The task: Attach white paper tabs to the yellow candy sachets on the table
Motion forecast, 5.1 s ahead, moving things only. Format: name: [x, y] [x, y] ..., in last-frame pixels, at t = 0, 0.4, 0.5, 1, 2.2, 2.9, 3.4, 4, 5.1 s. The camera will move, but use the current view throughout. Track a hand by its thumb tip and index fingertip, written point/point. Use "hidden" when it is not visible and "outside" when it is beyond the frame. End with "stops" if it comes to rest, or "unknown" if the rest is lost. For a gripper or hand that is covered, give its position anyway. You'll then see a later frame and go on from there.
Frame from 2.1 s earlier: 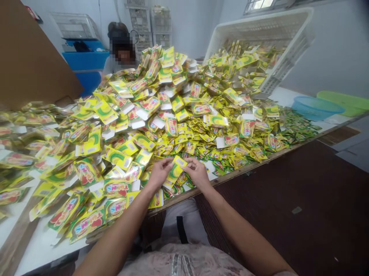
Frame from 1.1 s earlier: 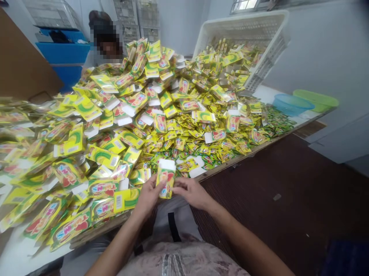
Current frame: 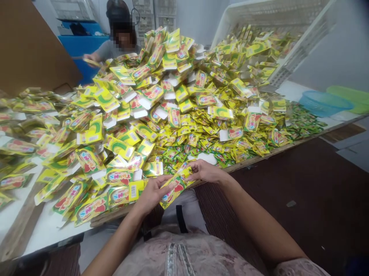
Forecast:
yellow printed candy carton: [175, 186] [171, 180] [168, 179] [174, 177] [178, 184] [167, 186] hidden hidden hidden
small green candy sachet: hidden hidden [181, 155] [189, 159] [187, 170] hidden hidden hidden hidden
small yellow candy sachet: hidden hidden hidden hidden hidden hidden [201, 159] [208, 162] [187, 163]
left hand: [178, 185]/[179, 178] [172, 177]/[169, 169] [170, 175]/[166, 166] [175, 173]/[172, 165] [183, 179]/[181, 168] [174, 186]/[173, 181] unknown
right hand: [184, 182]/[185, 178] [186, 163]/[181, 154] [186, 162]/[179, 153] [194, 158]/[191, 155] [186, 171]/[185, 172] [190, 170]/[190, 166] [200, 163]/[195, 158] [207, 163]/[208, 161] [181, 167]/[181, 164]

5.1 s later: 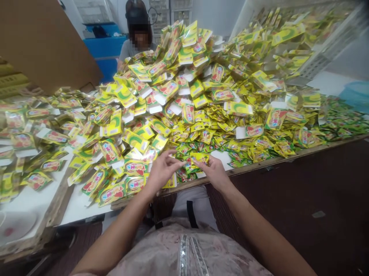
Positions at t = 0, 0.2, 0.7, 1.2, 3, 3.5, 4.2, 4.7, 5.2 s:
yellow printed candy carton: [167, 182] [162, 180] [169, 167] [192, 166] [190, 215] outside hidden hidden hidden
small yellow candy sachet: [199, 159] [201, 164] [215, 160] [208, 153] hidden hidden hidden hidden hidden
small yellow candy sachet: hidden hidden hidden hidden hidden hidden hidden [198, 165] [183, 170]
left hand: [185, 165]/[179, 157] [164, 188]/[165, 167] [170, 173]/[170, 160] [191, 171]/[191, 168] [199, 202]/[198, 187] [180, 225]/[183, 208] [152, 172]/[150, 167] [174, 176]/[173, 172] [173, 171]/[172, 170]
right hand: [193, 162]/[193, 160] [195, 166]/[196, 164] [208, 160]/[210, 159] [206, 155]/[204, 151] [205, 186]/[207, 179] unknown

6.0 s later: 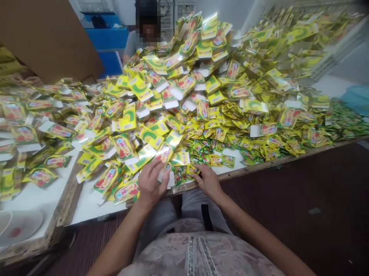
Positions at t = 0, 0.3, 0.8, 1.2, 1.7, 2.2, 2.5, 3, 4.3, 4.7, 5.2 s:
yellow printed candy carton: [153, 178] [154, 182] [168, 165] [199, 167] [203, 172] [202, 173] [200, 175] [197, 177] hidden hidden hidden
yellow printed candy carton: [265, 130] [265, 130] [265, 130] [265, 130] [265, 130] [265, 130] [265, 130] [265, 130] [267, 131] [227, 153] [219, 158]
small yellow candy sachet: [193, 170] [190, 169] [216, 160] [214, 153] [210, 160] hidden hidden hidden hidden hidden hidden
small green candy sachet: hidden hidden hidden hidden hidden [233, 156] [213, 159] [205, 163] hidden hidden hidden
small yellow candy sachet: hidden hidden hidden hidden hidden hidden hidden hidden hidden [207, 153] [192, 157]
left hand: [167, 171]/[165, 164] [161, 187]/[147, 177] [177, 167]/[172, 166] [205, 164]/[202, 162] [212, 165]/[208, 165] [209, 172]/[202, 163] [206, 172]/[201, 166] [201, 173]/[200, 167] unknown
right hand: [191, 172]/[191, 168] [187, 170]/[189, 169] [215, 160]/[219, 163] [215, 155]/[216, 156] [215, 157]/[214, 159] [228, 155]/[238, 159] [209, 160]/[220, 161] [206, 164]/[207, 164] [262, 137]/[260, 124] [220, 152]/[228, 149] [216, 153]/[219, 146]

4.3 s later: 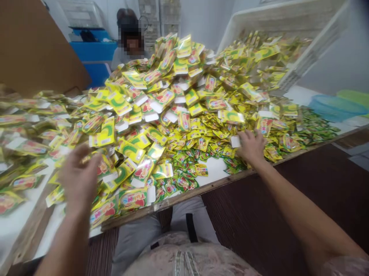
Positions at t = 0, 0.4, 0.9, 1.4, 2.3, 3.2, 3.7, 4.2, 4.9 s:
yellow printed candy carton: [243, 140] [205, 165] [200, 169] [203, 167] [188, 171] [172, 186] [161, 186] [167, 184] [174, 187]
small yellow candy sachet: hidden [187, 165] [174, 169] [207, 169] [211, 162] [179, 172] hidden hidden hidden
right hand: [240, 146]/[237, 133] [199, 164]/[207, 160] [197, 164]/[200, 157] [202, 173]/[205, 174] [207, 162]/[209, 160] [182, 170]/[184, 169] [188, 178]/[190, 173] [201, 164]/[202, 165] [207, 155]/[210, 155]

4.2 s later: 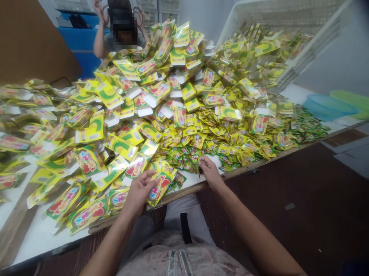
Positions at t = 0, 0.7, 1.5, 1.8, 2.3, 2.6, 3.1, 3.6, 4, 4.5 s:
yellow printed candy carton: [161, 183] [168, 186] [165, 188] [167, 189] [167, 189] [168, 189] [171, 189] [170, 190] [171, 188] [168, 190]
small green candy sachet: hidden hidden hidden hidden hidden hidden hidden hidden [201, 164] [181, 170]
left hand: [163, 178]/[157, 173] [170, 180]/[163, 173] [166, 181]/[161, 174] [168, 182]/[162, 175] [169, 182]/[163, 175] [170, 182]/[163, 175] [172, 183]/[165, 175] [172, 182]/[165, 175] [172, 182]/[167, 175] [169, 185]/[167, 177]
right hand: [197, 162]/[198, 162] [204, 152]/[206, 152] [195, 162]/[202, 161] [202, 155]/[204, 158] [203, 157]/[206, 159] [205, 158]/[207, 161] [209, 159]/[207, 156] [204, 159]/[206, 158] [206, 165]/[201, 166] [186, 168]/[185, 167]

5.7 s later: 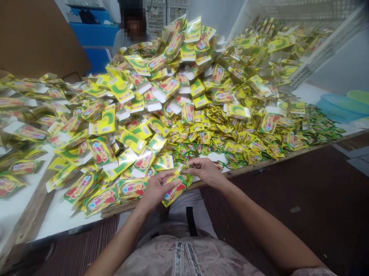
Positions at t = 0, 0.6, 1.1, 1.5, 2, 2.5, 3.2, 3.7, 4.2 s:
right hand: [183, 171]/[184, 170] [184, 174]/[190, 169] [188, 171]/[189, 173] [186, 172]/[191, 172] [187, 173]/[189, 172] [185, 174]/[189, 176] [178, 195]/[181, 183] [204, 165]/[204, 161] [213, 162]/[217, 164]

